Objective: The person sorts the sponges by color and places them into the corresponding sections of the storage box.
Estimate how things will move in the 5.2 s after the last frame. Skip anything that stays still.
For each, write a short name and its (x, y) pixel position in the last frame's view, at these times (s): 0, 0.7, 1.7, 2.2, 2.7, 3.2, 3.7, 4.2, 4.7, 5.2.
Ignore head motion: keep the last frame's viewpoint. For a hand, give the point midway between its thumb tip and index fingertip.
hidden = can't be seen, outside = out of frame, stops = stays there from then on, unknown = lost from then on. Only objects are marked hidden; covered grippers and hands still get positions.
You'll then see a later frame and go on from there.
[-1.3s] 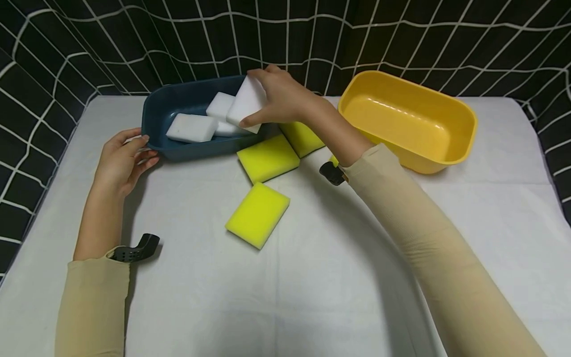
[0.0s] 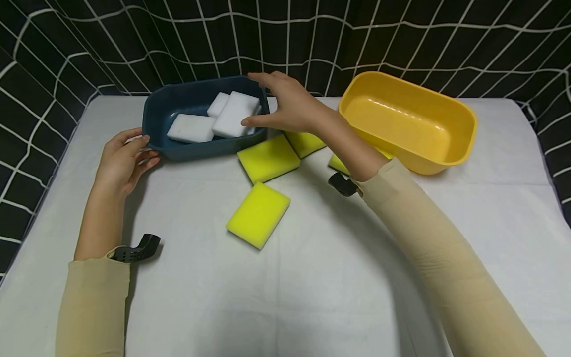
left hand: (174, 137) (173, 138) (173, 136) (172, 136) (164, 132) (178, 126) (213, 130) (255, 164) (274, 191) (283, 201)
right hand: (264, 107) (317, 115) (400, 125) (443, 127) (462, 136) (464, 142) (464, 146) stops

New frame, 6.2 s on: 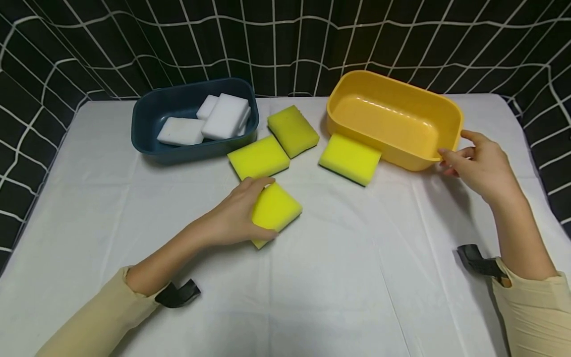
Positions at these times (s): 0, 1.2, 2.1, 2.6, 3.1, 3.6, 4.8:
yellow sponge: (271, 213) (331, 173) (375, 110) (380, 97) (370, 113) (364, 112) (364, 112)
left hand: (288, 203) (341, 167) (378, 107) (385, 99) (381, 101) (378, 100) (370, 130)

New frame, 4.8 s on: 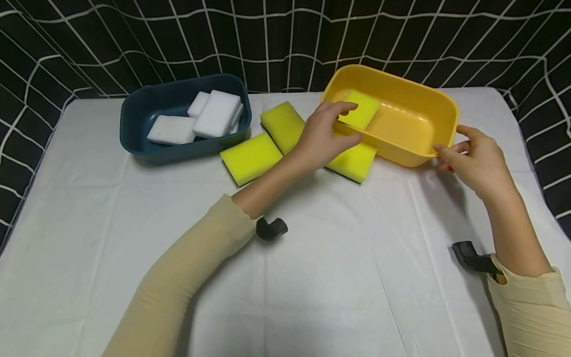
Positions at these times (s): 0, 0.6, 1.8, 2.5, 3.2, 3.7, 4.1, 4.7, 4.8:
yellow sponge: (351, 160) (351, 160) (355, 167) (359, 166) (377, 158) (395, 145) (403, 125) (408, 113) (409, 113)
left hand: (365, 127) (349, 142) (352, 166) (355, 164) (370, 155) (383, 144) (390, 126) (397, 117) (398, 118)

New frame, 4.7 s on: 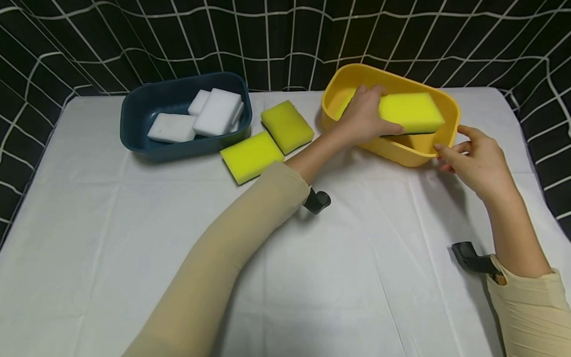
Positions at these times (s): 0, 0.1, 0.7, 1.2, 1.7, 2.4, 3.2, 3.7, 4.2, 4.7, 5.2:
yellow sponge: (410, 113) (410, 113) (403, 132) stops
yellow sponge: (252, 157) (252, 157) (252, 157) (252, 157) (252, 157) (252, 157) (252, 157) (252, 157) (253, 157) (255, 159) (263, 157)
left hand: (398, 117) (399, 117) (404, 119) (395, 119) (385, 122) (356, 131) (297, 145) (277, 156) (263, 162) (265, 164) (271, 162)
right hand: (445, 138) (446, 138) (444, 139) (445, 138) (444, 138) (445, 138) (443, 140) (435, 144) (431, 156) stops

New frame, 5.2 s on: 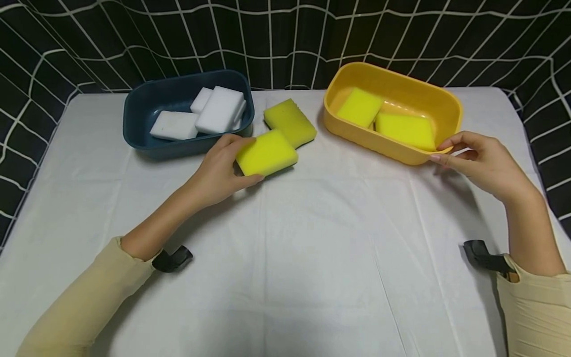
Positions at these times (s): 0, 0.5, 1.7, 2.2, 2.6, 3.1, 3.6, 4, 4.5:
yellow sponge: (266, 155) (278, 151) (338, 105) (358, 92) (367, 86) (369, 100) (364, 99) stops
left hand: (273, 160) (283, 157) (334, 115) (352, 102) (361, 96) (365, 96) (342, 103) (327, 110) (316, 116)

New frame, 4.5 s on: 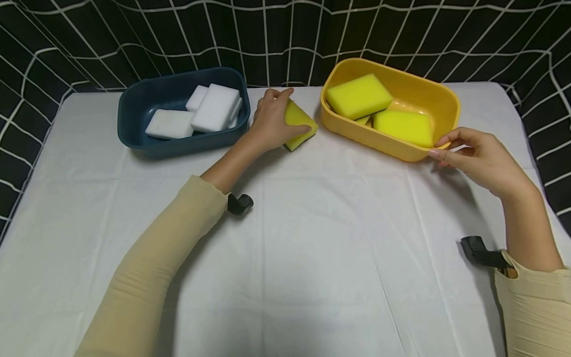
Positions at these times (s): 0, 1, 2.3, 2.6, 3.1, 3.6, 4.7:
yellow sponge: (294, 125) (295, 124) (326, 126) (348, 122) (381, 109) (409, 105) (422, 116)
left hand: (312, 113) (313, 121) (341, 125) (360, 121) (391, 110) (414, 108) (432, 112)

